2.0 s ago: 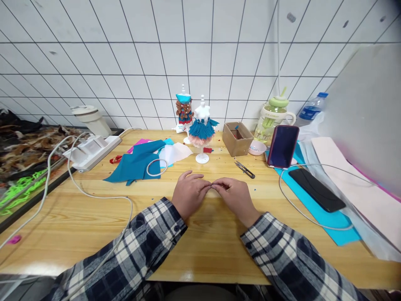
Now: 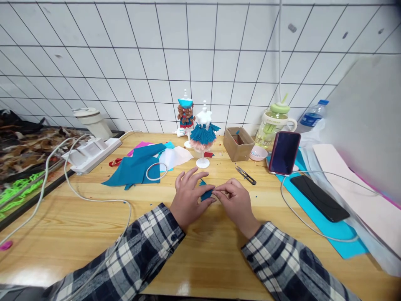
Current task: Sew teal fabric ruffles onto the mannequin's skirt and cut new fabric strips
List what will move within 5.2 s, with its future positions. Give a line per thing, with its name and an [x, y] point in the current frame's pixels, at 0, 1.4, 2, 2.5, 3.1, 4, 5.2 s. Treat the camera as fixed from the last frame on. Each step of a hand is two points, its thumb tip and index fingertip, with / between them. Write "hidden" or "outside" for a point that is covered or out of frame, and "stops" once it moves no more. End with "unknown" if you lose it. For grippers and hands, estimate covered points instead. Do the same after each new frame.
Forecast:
left hand: [212, 197]/[214, 188] [211, 195]/[213, 196] [209, 191]/[209, 192] [208, 189]/[208, 190] [209, 191]/[209, 192] [210, 196]/[213, 195] [210, 187]/[207, 185]
right hand: [214, 191]/[214, 191] [233, 184]/[230, 181] [232, 181]/[230, 183] [213, 187]/[209, 194] [211, 192]/[211, 196] [214, 195]/[215, 198] [210, 189]/[211, 194]

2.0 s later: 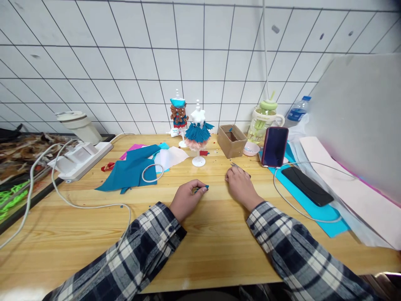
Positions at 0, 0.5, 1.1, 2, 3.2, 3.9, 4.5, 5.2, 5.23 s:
small pleated teal fabric ruffle: [204, 187] [201, 186] [202, 188] [206, 190] [203, 186] [208, 198] [207, 201] [202, 192] [202, 192]
left hand: [207, 188]/[207, 189] [206, 186]/[206, 187] [207, 188]/[207, 189] [209, 192]/[211, 192] [208, 184]/[205, 182] [208, 197]/[211, 200] [208, 202]/[207, 198] [206, 186]/[191, 184] [207, 188]/[192, 185]
right hand: [229, 177]/[227, 179] [211, 183]/[207, 191] [209, 189]/[209, 193] [212, 192]/[213, 195] [209, 186]/[209, 190] [214, 197]/[213, 194] [213, 197]/[213, 199] [210, 189]/[209, 191] [210, 190]/[210, 192]

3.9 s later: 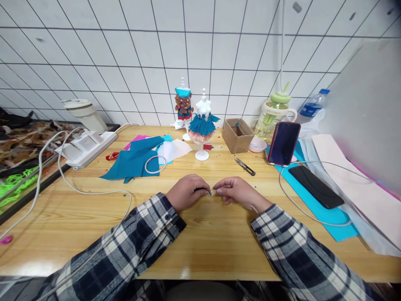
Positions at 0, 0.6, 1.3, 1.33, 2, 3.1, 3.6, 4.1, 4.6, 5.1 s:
small pleated teal fabric ruffle: [209, 192] [208, 195] [203, 186] [203, 186] [200, 190] [197, 184] [201, 188] [205, 188] [207, 185] [209, 186]
left hand: [209, 191]/[212, 194] [208, 196]/[208, 192] [207, 180]/[193, 177] [208, 183]/[193, 178] [204, 192]/[201, 189] [207, 184]/[196, 182] [208, 190]/[206, 189] [208, 187]/[210, 185] [207, 185]/[209, 181] [211, 186]/[208, 175]
right hand: [216, 191]/[214, 188] [214, 191]/[214, 193] [211, 183]/[211, 185] [212, 184]/[211, 186] [211, 193]/[212, 197] [213, 188]/[208, 185] [213, 189]/[213, 182] [215, 188]/[217, 192] [214, 184]/[213, 183] [210, 185]/[212, 185]

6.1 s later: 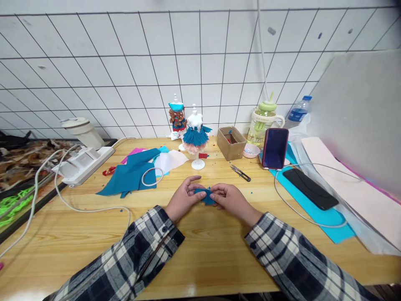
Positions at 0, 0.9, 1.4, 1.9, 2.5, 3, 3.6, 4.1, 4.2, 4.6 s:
small pleated teal fabric ruffle: [207, 196] [208, 198] [208, 197] [202, 198] [209, 199] [209, 197] [216, 185] [213, 173] [209, 167] [201, 163]
small white mannequin with teal and pink skirt: [196, 138] [196, 138] [196, 138] [196, 138] [196, 138] [196, 138] [194, 136] [197, 158] [197, 160] [200, 161]
left hand: [206, 192]/[200, 178] [199, 185]/[196, 177] [206, 191]/[204, 194] [205, 196]/[209, 199] [206, 191]/[205, 197] [207, 193]/[206, 198] [202, 158]/[195, 154] unknown
right hand: [209, 197]/[208, 194] [211, 191]/[210, 189] [211, 190]/[211, 188] [209, 200]/[206, 195] [209, 193]/[208, 191] [208, 191]/[207, 189] [219, 177]/[219, 179] [219, 161]/[218, 160] [216, 158]/[215, 156] [207, 154]/[206, 153]

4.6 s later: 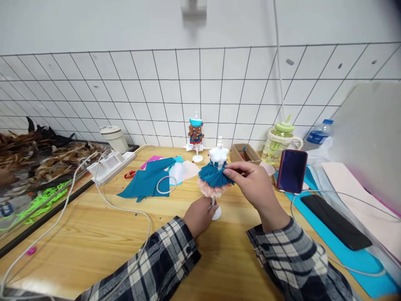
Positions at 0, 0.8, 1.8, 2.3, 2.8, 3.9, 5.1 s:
small pleated teal fabric ruffle: [217, 178] [218, 180] [221, 182] [221, 181] [225, 188] [218, 180] hidden
small white mannequin with teal and pink skirt: [216, 176] [216, 177] [219, 179] [218, 179] [222, 182] [217, 179] [215, 175]
left hand: [216, 206]/[215, 208] [216, 207]/[216, 206] [216, 207]/[217, 205] [216, 207]/[217, 202] [217, 206]/[223, 194] [218, 209]/[219, 210] [215, 204]/[215, 199]
right hand: [224, 170]/[223, 170] [225, 171]/[226, 172] [232, 176]/[232, 181] [230, 175]/[230, 177] [234, 181]/[242, 169] [234, 176]/[221, 167] [208, 195]/[204, 173]

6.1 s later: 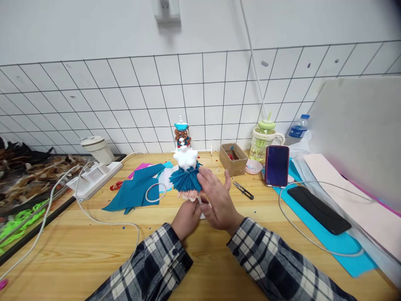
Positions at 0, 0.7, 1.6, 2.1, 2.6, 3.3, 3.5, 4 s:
small white mannequin with teal and pink skirt: [188, 178] [187, 166] [193, 170] [186, 167] [201, 148] stops
pale pink fabric piece: [165, 177] [165, 177] [165, 177] [165, 177] [165, 177] [165, 177] [179, 172] [173, 186]
left hand: [205, 204]/[210, 199] [193, 192]/[197, 192] [194, 192]/[199, 198] [188, 182]/[193, 191] [202, 167]/[203, 169] [189, 176]/[190, 169] [175, 184]/[176, 179] [177, 192]/[181, 188]
right hand: [203, 205]/[199, 176] [205, 205]/[202, 182] [218, 198]/[217, 179] [242, 193]/[238, 190] [240, 188]/[235, 187] [239, 188]/[239, 184] [242, 188]/[240, 184] [245, 186]/[243, 185]

